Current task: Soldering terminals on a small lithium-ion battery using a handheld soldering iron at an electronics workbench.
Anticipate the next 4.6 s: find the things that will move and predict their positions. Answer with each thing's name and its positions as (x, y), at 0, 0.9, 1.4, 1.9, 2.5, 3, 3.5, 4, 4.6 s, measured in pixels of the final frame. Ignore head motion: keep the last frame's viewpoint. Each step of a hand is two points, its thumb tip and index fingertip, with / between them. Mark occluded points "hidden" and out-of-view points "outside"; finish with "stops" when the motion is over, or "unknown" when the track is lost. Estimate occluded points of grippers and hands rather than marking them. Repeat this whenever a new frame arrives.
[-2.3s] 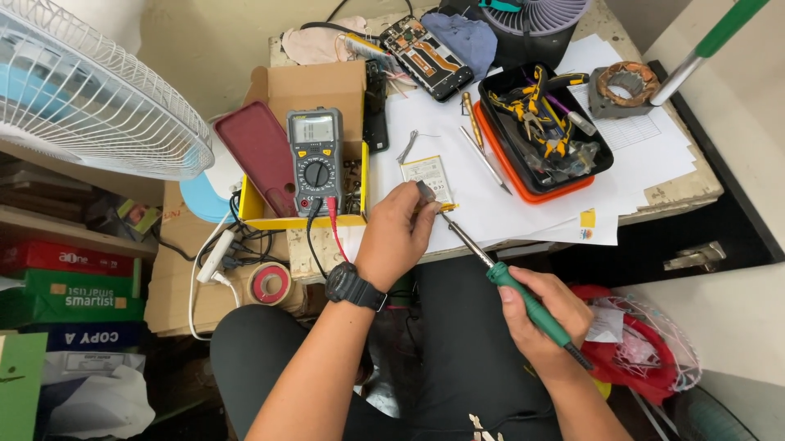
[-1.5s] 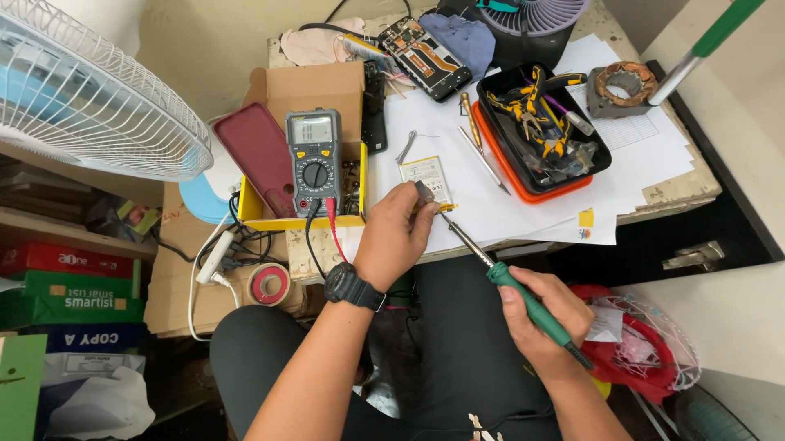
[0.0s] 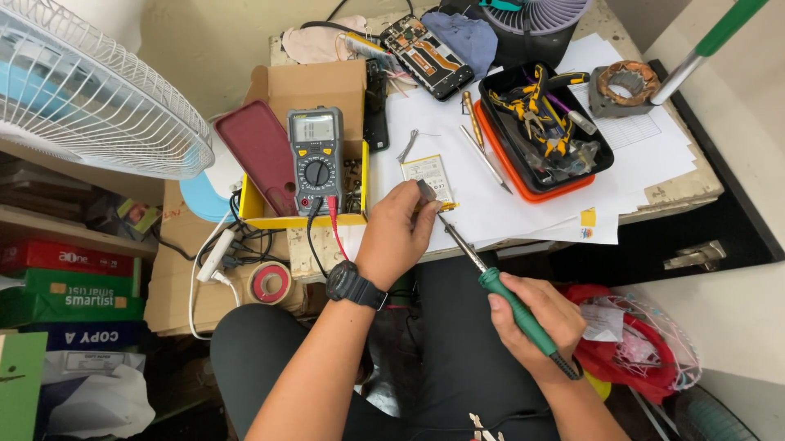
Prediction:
green-handled soldering iron: (502, 292) (496, 294) (496, 294) (499, 295) (509, 297) (517, 295) stops
right hand: (494, 295)/(503, 278) (486, 298)/(497, 282) (487, 298)/(497, 283) (491, 299)/(500, 284) (503, 301)/(512, 284) (512, 299)/(520, 283) stops

